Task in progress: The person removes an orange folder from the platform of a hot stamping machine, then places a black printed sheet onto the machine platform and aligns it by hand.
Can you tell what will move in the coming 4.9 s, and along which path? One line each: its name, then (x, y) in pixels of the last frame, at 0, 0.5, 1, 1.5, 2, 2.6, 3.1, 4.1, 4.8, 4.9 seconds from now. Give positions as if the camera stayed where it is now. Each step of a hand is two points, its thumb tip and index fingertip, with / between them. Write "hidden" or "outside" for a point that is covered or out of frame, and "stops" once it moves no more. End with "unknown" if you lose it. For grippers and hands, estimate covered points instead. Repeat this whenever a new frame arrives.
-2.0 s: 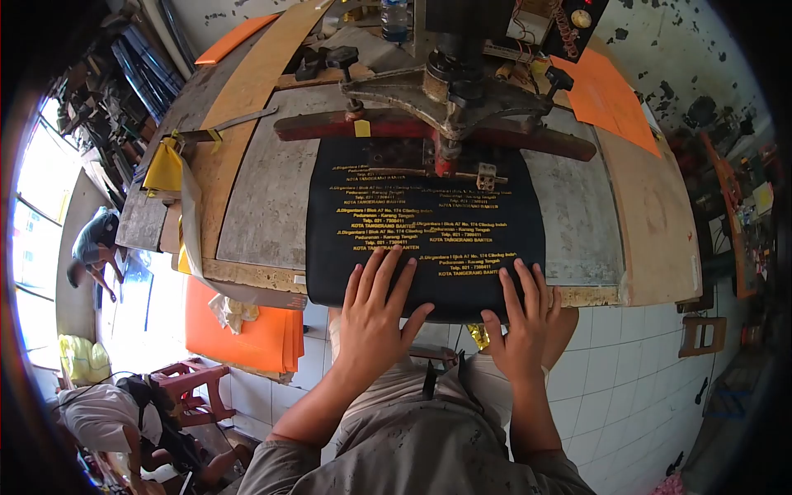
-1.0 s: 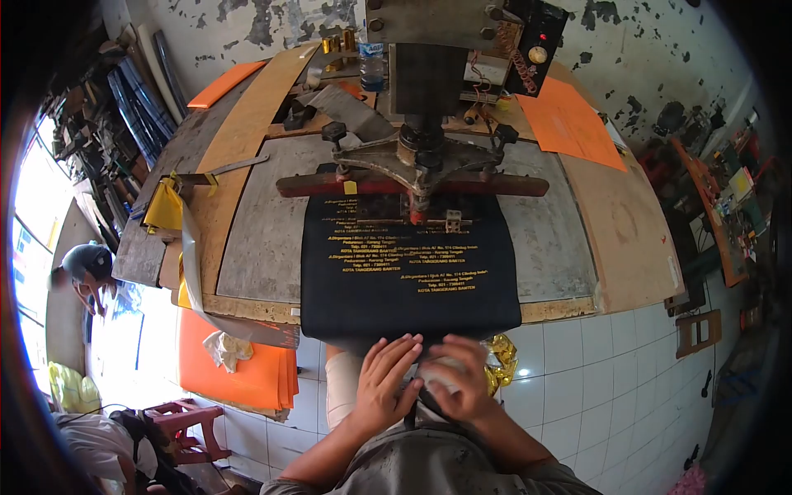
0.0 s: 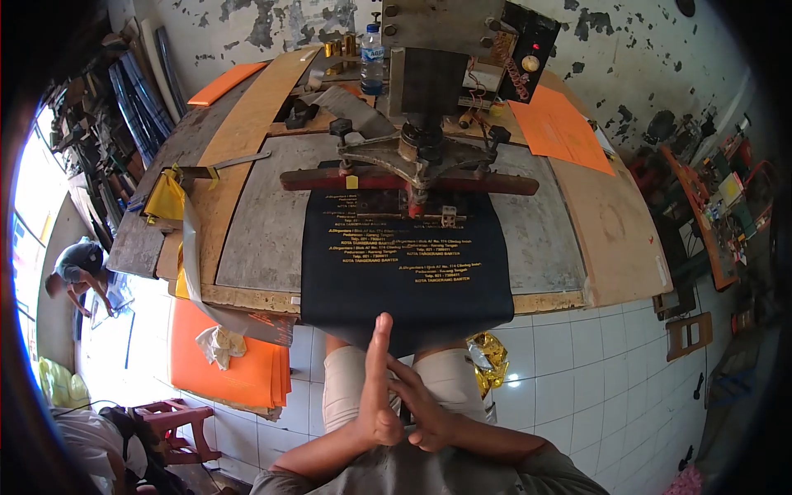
left hand: (398, 428)/(373, 329) (437, 436)/(419, 352) (421, 408)/(405, 320) (455, 396)/(429, 323) (462, 394)/(446, 330) (438, 342)/(434, 319) (438, 348)/(445, 351) (453, 352)/(465, 327) (453, 348)/(469, 334) (451, 344)/(469, 336)
right hand: (409, 441)/(379, 377) (453, 426)/(426, 337) (441, 420)/(411, 341) (493, 371)/(429, 316) (518, 327)/(439, 302) (519, 332)/(429, 323) (523, 374)/(431, 354) (539, 354)/(450, 342) (485, 403)/(453, 343) (495, 403)/(453, 343)

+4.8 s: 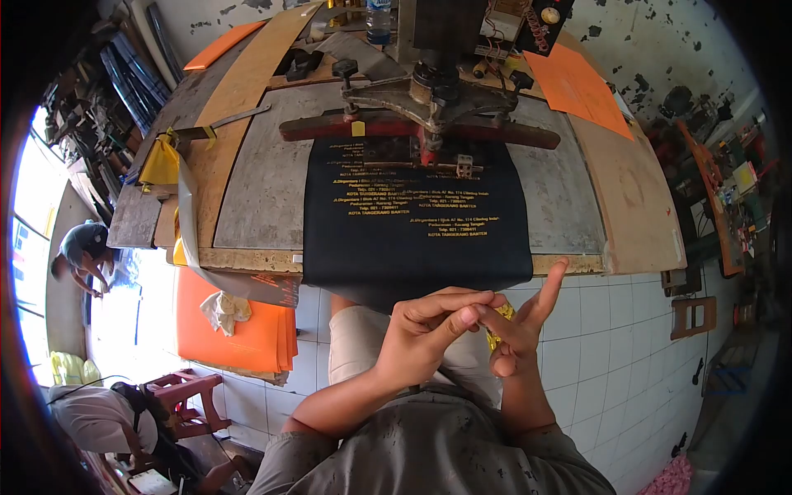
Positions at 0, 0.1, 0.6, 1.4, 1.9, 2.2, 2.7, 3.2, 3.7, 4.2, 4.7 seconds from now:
left hand: (473, 312)/(491, 297) (471, 309)/(491, 299) (471, 306)/(496, 297) (439, 322)/(457, 318) (411, 331)/(424, 344) (425, 334)/(433, 333) (422, 337)/(419, 337) (396, 322)/(405, 330) (416, 334)/(415, 330) (405, 324)/(415, 321) (423, 331)/(429, 318)
right hand: (506, 377)/(472, 306) (518, 378)/(472, 306) (537, 380)/(476, 306) (467, 390)/(446, 325) (447, 401)/(425, 352) (459, 384)/(437, 336) (445, 380)/(432, 340) (436, 376)/(429, 340) (439, 372)/(432, 334) stops

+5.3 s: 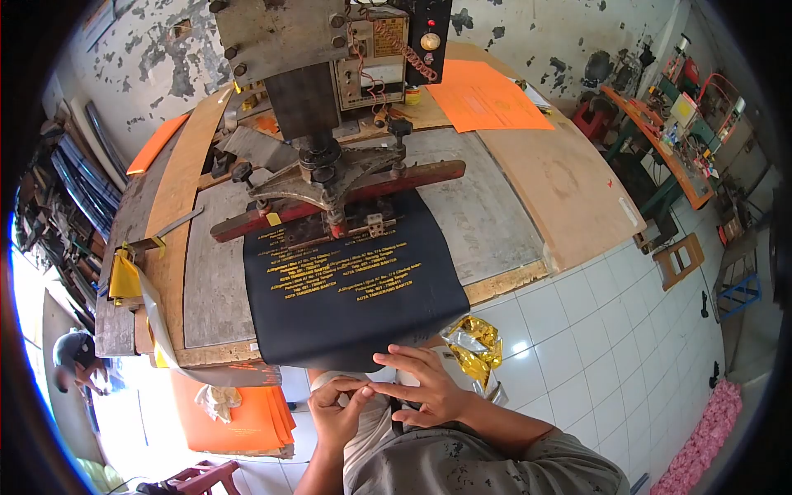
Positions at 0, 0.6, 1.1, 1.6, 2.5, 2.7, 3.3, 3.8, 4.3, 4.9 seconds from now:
left hand: (368, 387)/(366, 384) (369, 388)/(367, 384) (370, 389)/(367, 385) (373, 395)/(366, 394) (371, 396)/(370, 387) (372, 392)/(373, 388) (369, 393)/(365, 393) (366, 401)/(365, 401) (367, 393)/(367, 387) (353, 376)/(344, 368)
right hand: (391, 418)/(373, 386) (392, 419)/(374, 388) (391, 420)/(373, 389) (395, 421)/(376, 396) (397, 425)/(376, 396) (394, 423)/(374, 393) (393, 422)/(374, 393) (398, 429)/(372, 403) (396, 424)/(374, 392) (396, 382)/(388, 350)

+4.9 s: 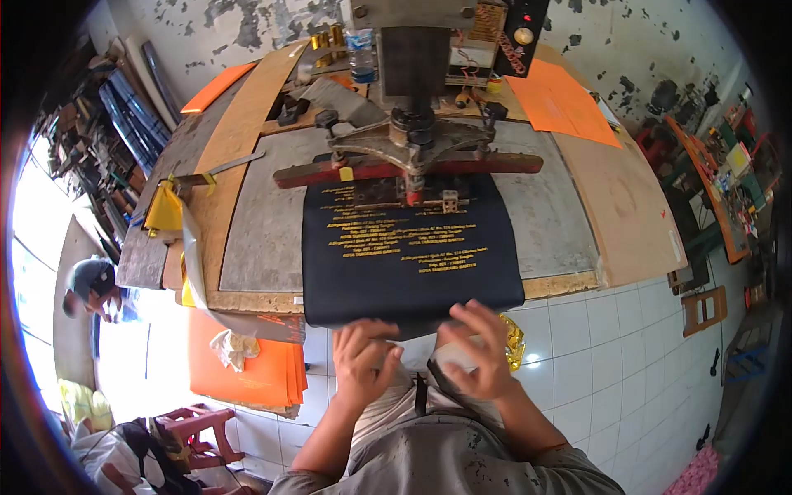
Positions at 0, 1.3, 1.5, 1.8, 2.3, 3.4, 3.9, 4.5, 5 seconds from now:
black sheet with gold printed text: (410, 238) (403, 258) (404, 267) stops
left hand: (401, 349)/(394, 339) (395, 340)/(386, 308) (398, 335)/(391, 305) (414, 298)/(392, 258) (418, 281)/(392, 236) (436, 258)/(395, 212) (440, 265)/(420, 221) (419, 293)/(421, 259) (350, 337)/(344, 309)
right hand: (446, 362)/(446, 328) (487, 333)/(491, 316) (490, 328)/(497, 306) (482, 311)/(490, 288) (482, 313)/(490, 294) (483, 317)/(493, 293) (481, 315)/(490, 296) (481, 308)/(489, 288) (482, 309)/(489, 284)

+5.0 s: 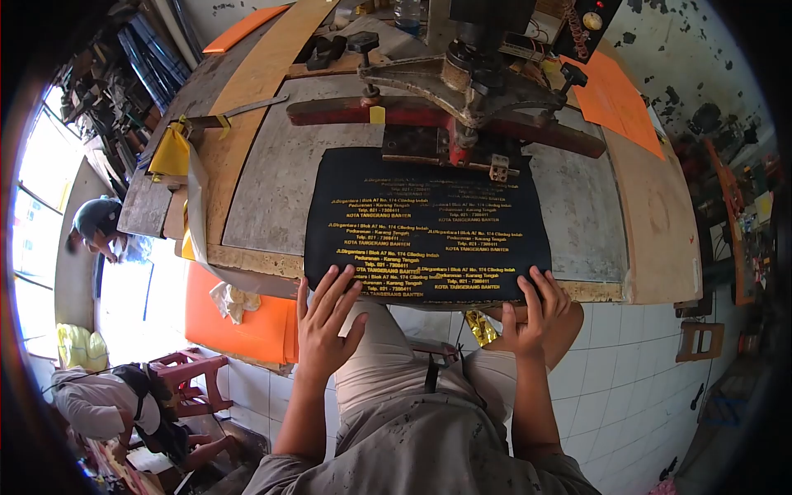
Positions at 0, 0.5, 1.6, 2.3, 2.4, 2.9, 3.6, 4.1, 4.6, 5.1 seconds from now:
black sheet with gold printed text: (427, 243) (426, 242) (416, 207) stops
left hand: (359, 314)/(358, 283) (299, 302)/(291, 287) (303, 228)/(301, 218) (302, 232)/(302, 225) (294, 241)/(294, 234) (282, 289)/(248, 270) (274, 297)/(249, 271) (353, 267)/(344, 229) (382, 266)/(377, 227) (406, 308)/(384, 231)
right hand: (506, 304)/(519, 279) (509, 304)/(520, 279) (492, 249)/(511, 218) (503, 251)/(516, 236) (512, 261)/(522, 247) (536, 311)/(565, 284) (537, 314)/(563, 285) (500, 297)/(519, 256) (480, 292)/(500, 250) (472, 307)/(487, 256)

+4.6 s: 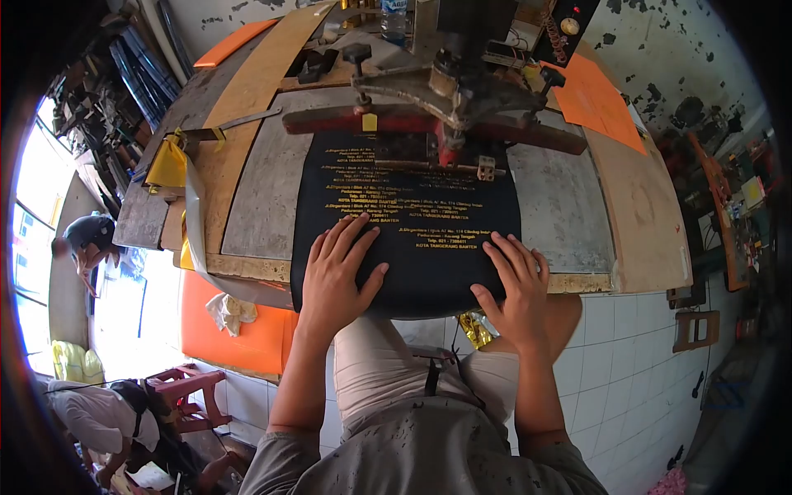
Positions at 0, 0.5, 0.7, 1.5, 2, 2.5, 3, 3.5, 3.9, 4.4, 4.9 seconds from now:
black sheet with gold printed text: (406, 213) (407, 215) (408, 222) (401, 264) (399, 253) (399, 250) stops
left hand: (380, 267)/(374, 229) (404, 306)/(380, 233) (403, 320)/(380, 253) (426, 310)/(412, 257) (419, 303)/(403, 259) (432, 286)/(414, 235) (430, 263)/(413, 214) (429, 264)/(424, 223) (430, 266)/(433, 235) (428, 265)/(421, 218) (430, 274)/(429, 234)
right hand: (473, 286)/(490, 247) (467, 302)/(478, 253) (472, 310)/(479, 268) (466, 365)/(468, 345) (467, 314)/(477, 278) (446, 294)/(457, 259) unknown

